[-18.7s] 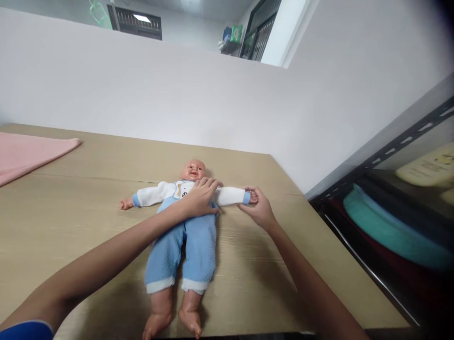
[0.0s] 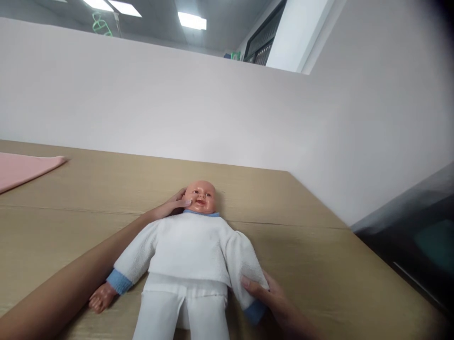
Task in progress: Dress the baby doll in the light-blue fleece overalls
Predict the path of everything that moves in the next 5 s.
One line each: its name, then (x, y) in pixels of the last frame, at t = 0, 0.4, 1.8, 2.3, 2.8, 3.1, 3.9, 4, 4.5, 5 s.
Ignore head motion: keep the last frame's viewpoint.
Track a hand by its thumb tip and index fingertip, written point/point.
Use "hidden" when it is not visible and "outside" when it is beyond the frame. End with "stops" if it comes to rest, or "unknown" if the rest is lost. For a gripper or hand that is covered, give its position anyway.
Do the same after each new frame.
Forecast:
baby doll: (190, 260) (190, 257) (182, 270) stops

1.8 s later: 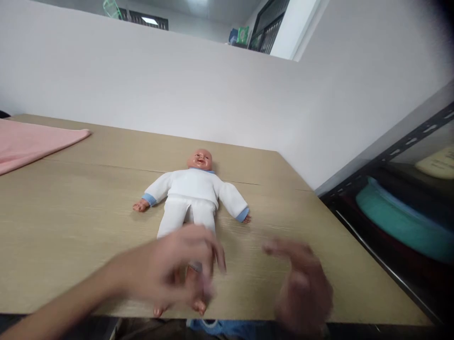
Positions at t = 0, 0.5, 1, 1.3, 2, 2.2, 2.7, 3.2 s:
light-blue fleece overalls: (213, 328) (213, 328) outside outside outside hidden outside (175, 298)
left hand: (202, 253)/(196, 253) outside/(186, 328) (196, 328)/(195, 313) outside outside outside (177, 300)/(180, 260) (184, 247)/(183, 239)
right hand: (285, 251)/(264, 234) outside/(227, 320) outside (247, 338)/(247, 317) outside unknown

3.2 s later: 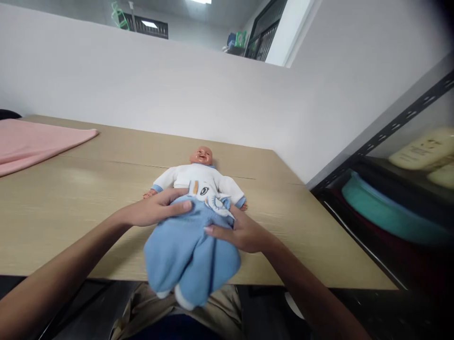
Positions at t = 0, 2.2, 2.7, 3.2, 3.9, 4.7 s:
light-blue fleece overalls: (193, 241) (199, 229) (192, 248) (188, 249) (196, 221) (201, 225)
left hand: (197, 212)/(194, 212) (188, 225)/(189, 224) (175, 240)/(171, 236) (173, 239)/(173, 222) (172, 223)/(179, 209) (192, 218)/(198, 196)
right hand: (204, 221)/(198, 203) (198, 223)/(196, 222) unknown

